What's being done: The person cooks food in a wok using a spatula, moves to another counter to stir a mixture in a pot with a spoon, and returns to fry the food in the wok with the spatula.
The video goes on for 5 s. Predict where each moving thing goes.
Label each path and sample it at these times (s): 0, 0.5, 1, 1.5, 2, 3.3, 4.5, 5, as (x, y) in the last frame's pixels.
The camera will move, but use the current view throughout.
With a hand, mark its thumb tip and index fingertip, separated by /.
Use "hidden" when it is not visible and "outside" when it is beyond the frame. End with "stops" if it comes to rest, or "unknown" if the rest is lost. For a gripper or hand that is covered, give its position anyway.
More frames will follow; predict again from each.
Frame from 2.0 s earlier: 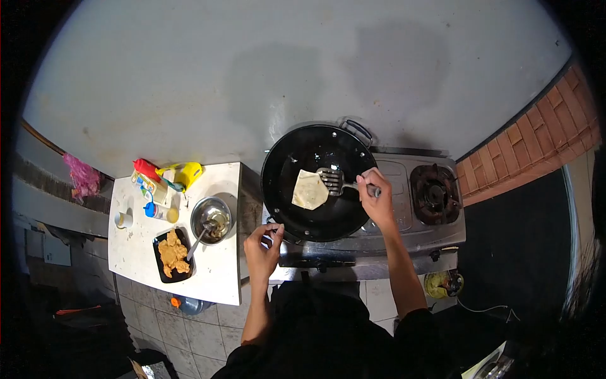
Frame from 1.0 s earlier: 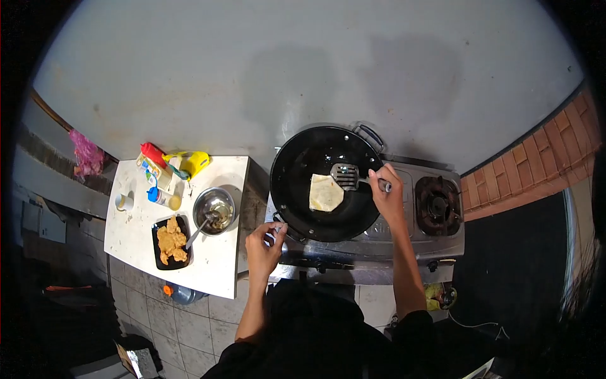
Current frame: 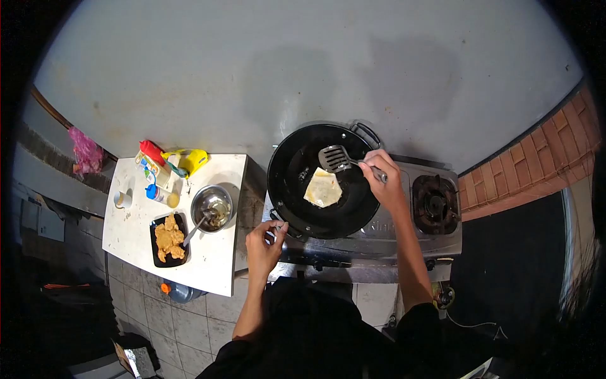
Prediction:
slotted metal spatula: (349, 162) (344, 164) (347, 160) (353, 162) (359, 170) (361, 179) (362, 179) (366, 173)
right hand: (363, 164)/(370, 166) (358, 160)/(362, 159) (353, 155)/(361, 154) (356, 149)/(368, 150) (357, 150)/(372, 154) (364, 154)/(373, 160) (376, 152)/(386, 165) (383, 145)/(392, 159)

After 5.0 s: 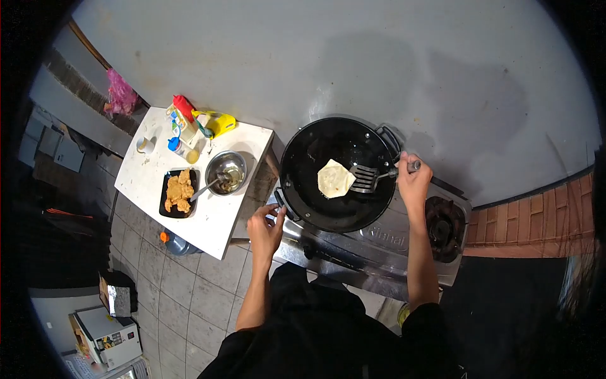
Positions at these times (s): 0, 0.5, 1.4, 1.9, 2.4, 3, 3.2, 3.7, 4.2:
slotted metal spatula: (378, 177) (383, 177) (362, 177) (362, 179) (367, 179) (349, 195) (351, 195) stops
pale folded pastry: (334, 179) (337, 180) (331, 181) (317, 182) (321, 181) (327, 179) (330, 179) (335, 180) (337, 181)
right hand: (402, 154)/(407, 170) (398, 159)/(405, 172) (369, 151)/(373, 158) (379, 156)/(388, 170) (386, 163)/(392, 177) (383, 189)/(372, 198) stops

